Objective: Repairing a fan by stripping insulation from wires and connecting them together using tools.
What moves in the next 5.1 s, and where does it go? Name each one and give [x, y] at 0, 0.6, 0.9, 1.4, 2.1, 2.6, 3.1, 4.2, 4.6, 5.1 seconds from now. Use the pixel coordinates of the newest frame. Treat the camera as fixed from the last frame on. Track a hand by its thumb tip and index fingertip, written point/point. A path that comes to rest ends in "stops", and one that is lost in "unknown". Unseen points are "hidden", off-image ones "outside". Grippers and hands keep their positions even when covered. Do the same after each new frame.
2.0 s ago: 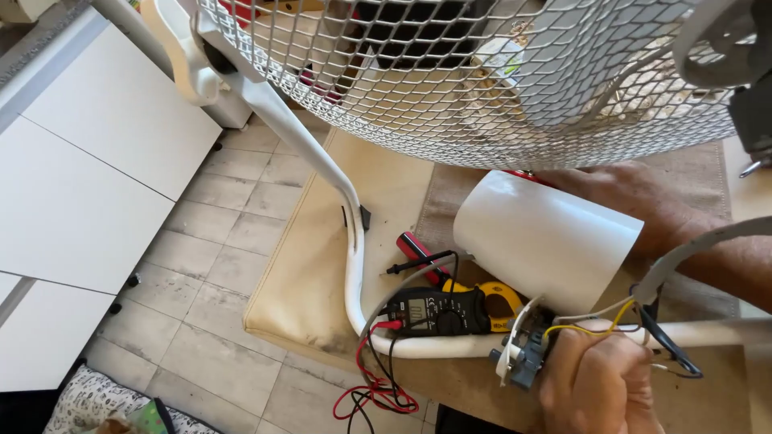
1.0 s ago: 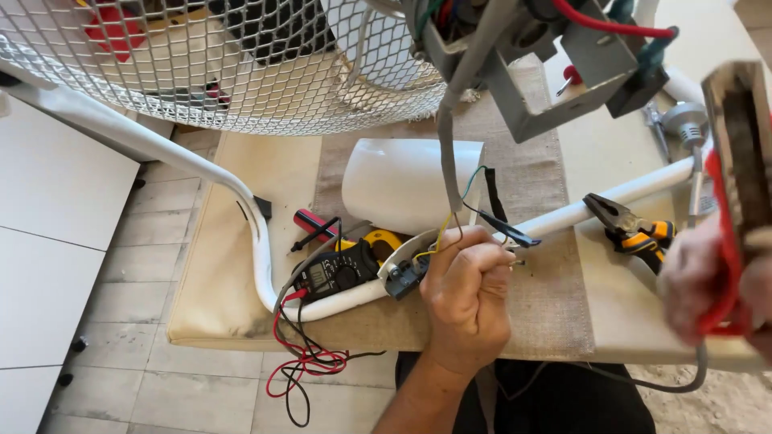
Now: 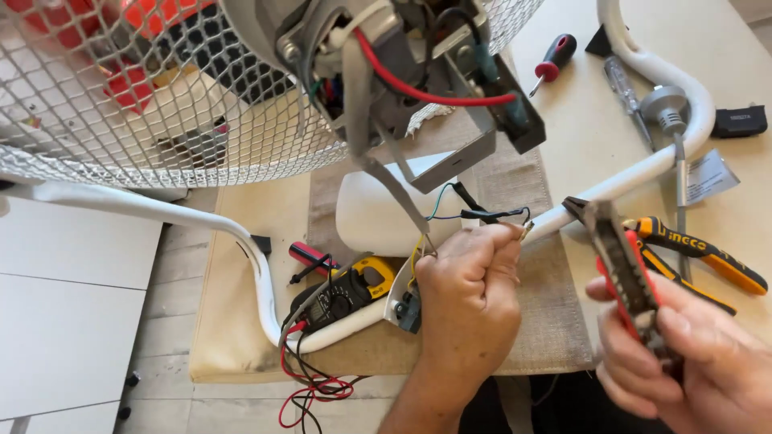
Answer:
red utility knife: [630, 285] [555, 308] [584, 310] [584, 306] [593, 294] [590, 310] [588, 308] [604, 330] stops
bundle of thin colored fan wires: [464, 225] [467, 228] [477, 231] [476, 236] [474, 235] [469, 234] [465, 231] [476, 242] stops
gray fan switch block with white plate: [405, 304] [415, 280] [413, 281] [413, 273] [409, 273] [403, 274] [395, 277] [402, 286] stops
left hand: [508, 241]/[523, 236] [598, 329]/[526, 243] [606, 326]/[521, 242] [611, 319]/[523, 250] [578, 295]/[518, 250] [507, 268]/[515, 250] [506, 271]/[482, 242] [511, 283]/[482, 264] [515, 286]/[488, 271] [512, 288]/[491, 284]
right hand: [672, 313]/[589, 283] [605, 324]/[535, 292] [620, 367]/[554, 293] [603, 356]/[558, 307] [627, 344]/[573, 300] [604, 328]/[608, 292] [601, 324]/[606, 292] [610, 342]/[621, 309] stops

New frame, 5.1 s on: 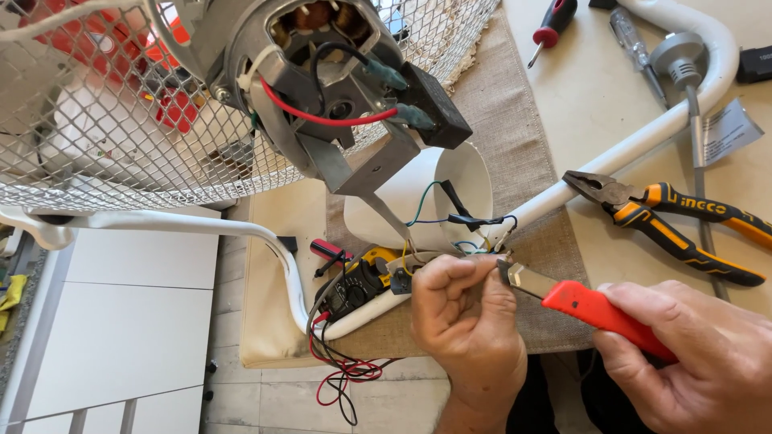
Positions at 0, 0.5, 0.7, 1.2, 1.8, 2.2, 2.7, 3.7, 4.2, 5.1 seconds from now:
red utility knife: [590, 307] [590, 312] [588, 309] [592, 301] [599, 302] [716, 269] [630, 337] [552, 292] [538, 286] [538, 283]
bundle of thin colored fan wires: [463, 230] [462, 232] [462, 233] [465, 235] [468, 235] [465, 233] [466, 234] [454, 236] [453, 239] [454, 244]
left hand: [496, 272]/[474, 269] [498, 274]/[475, 271] [497, 275]/[474, 272] [500, 272]/[478, 272] [509, 264]/[491, 267] [503, 265]/[488, 264] [512, 266]/[488, 252] [473, 262]/[477, 256] [476, 265]/[472, 267] [473, 269]/[470, 280]
right hand: [598, 318]/[609, 289] [598, 327]/[609, 293] [599, 327]/[606, 291] [606, 312]/[618, 279] [612, 316]/[633, 287] [738, 291]/[713, 232] [659, 335]/[611, 309] [569, 299]/[558, 252] [556, 291]/[539, 246] [553, 282]/[541, 238]

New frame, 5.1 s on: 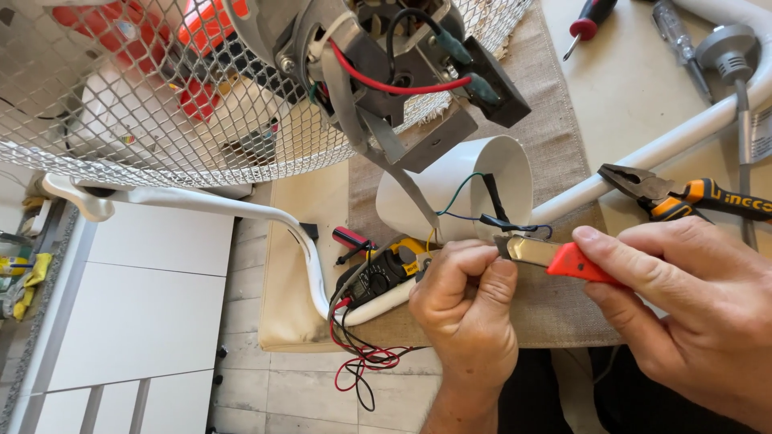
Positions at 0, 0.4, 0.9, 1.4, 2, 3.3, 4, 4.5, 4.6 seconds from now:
red utility knife: [581, 263] [587, 270] [581, 269] [577, 269] [578, 270] [742, 206] [607, 194] stops
gray fan switch block with white plate: [423, 268] [425, 265] [423, 265] [426, 264] [429, 264] [427, 262] [403, 259] stops
left hand: [508, 251]/[503, 262] [509, 245]/[507, 255] [502, 251]/[502, 257] [500, 249]/[502, 257] [501, 246]/[505, 253] [505, 244]/[506, 246] [507, 249]/[508, 254] [511, 253]/[508, 263] [510, 255]/[510, 263]
right hand: [589, 268]/[580, 222] [599, 281]/[587, 232] [589, 274]/[577, 232] [581, 273]/[575, 236] [579, 274]/[577, 237] [748, 193]/[735, 231] [568, 259]/[569, 238] [527, 231]/[531, 243] [541, 221]/[536, 247]

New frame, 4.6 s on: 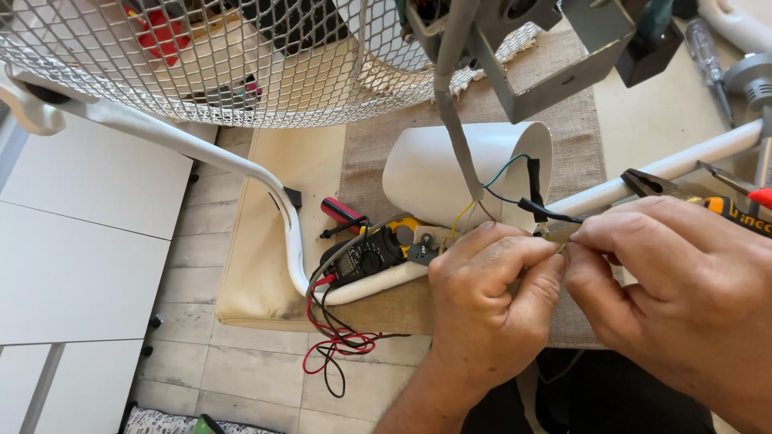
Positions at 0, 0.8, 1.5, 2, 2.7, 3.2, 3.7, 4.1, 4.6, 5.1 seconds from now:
bundle of thin colored fan wires: [526, 213] [513, 217] [509, 214] [507, 215] [507, 217] [495, 234] [502, 233] [505, 230] [507, 230] [515, 237]
gray fan switch block with white plate: [426, 248] [419, 249] [418, 248] [424, 248] [417, 245] [433, 260] [450, 259] [457, 257] [462, 255] [473, 263]
left hand: [555, 251]/[554, 260] [543, 250]/[541, 259] [545, 257]/[540, 258] [554, 254]/[547, 253] [542, 259]/[531, 259] [516, 283]/[511, 282] [519, 292]/[519, 276] [504, 285]/[509, 280] [500, 283]/[502, 276] [517, 288]/[523, 288]
right hand: [594, 219]/[587, 246] [581, 243]/[581, 259] [563, 253]/[557, 240] [569, 254]/[563, 262] [564, 253]/[556, 262] [540, 274]/[542, 286] [538, 273]/[537, 286] [544, 279]/[539, 293] [529, 281]/[531, 274] [538, 286]/[529, 282]

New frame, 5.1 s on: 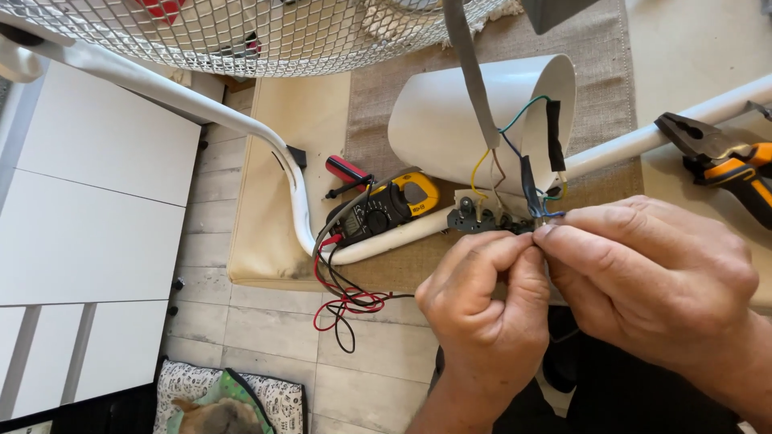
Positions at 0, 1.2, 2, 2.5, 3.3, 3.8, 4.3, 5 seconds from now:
gray fan switch block with white plate: [480, 216] [478, 222] [478, 226] [474, 228] [476, 228] [486, 232] [491, 232] [482, 235]
small scrap of wire insulation: hidden [553, 242] [631, 219] [646, 224] [644, 233] hidden hidden hidden
left hand: [527, 241]/[534, 241] [511, 256]/[517, 254] [511, 258]/[517, 252] [523, 263]/[528, 256] [519, 264]/[525, 257] [507, 266]/[515, 263] [465, 256]/[468, 247] [509, 222]/[472, 227]
right hand: [550, 239]/[541, 235] [576, 236]/[571, 243] [651, 218]/[641, 213] [650, 221]/[658, 222] [653, 223]/[668, 216] [643, 227]/[652, 233] [581, 223]/[604, 228] [557, 231]/[581, 239]

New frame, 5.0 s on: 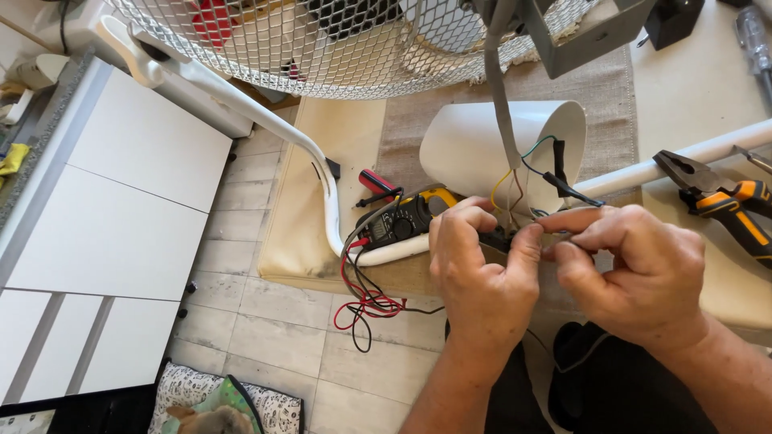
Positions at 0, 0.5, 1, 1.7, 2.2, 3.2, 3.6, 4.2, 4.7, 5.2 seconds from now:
bundle of thin colored fan wires: [538, 199] [530, 191] [546, 185] [533, 187] [536, 183] [529, 171] stops
gray fan switch block with white plate: [499, 236] [515, 234] [510, 226] [502, 211] [529, 201] [531, 214] [532, 217] [534, 220] stops
left hand: [523, 226]/[491, 227] [517, 212]/[500, 187] [514, 225]/[518, 180] [551, 235]/[556, 229] [581, 232]/[573, 227] [521, 193]/[521, 193] [512, 203]/[514, 206] [507, 206]/[512, 211] [508, 199]/[512, 209] [496, 203]/[513, 207]
right hand: [564, 239]/[584, 245] [539, 228]/[544, 221] [525, 217]/[527, 215] [551, 210]/[542, 219] [547, 212]/[532, 224] [540, 222]/[544, 219] [532, 217]/[535, 218] [536, 213]/[533, 214] stops

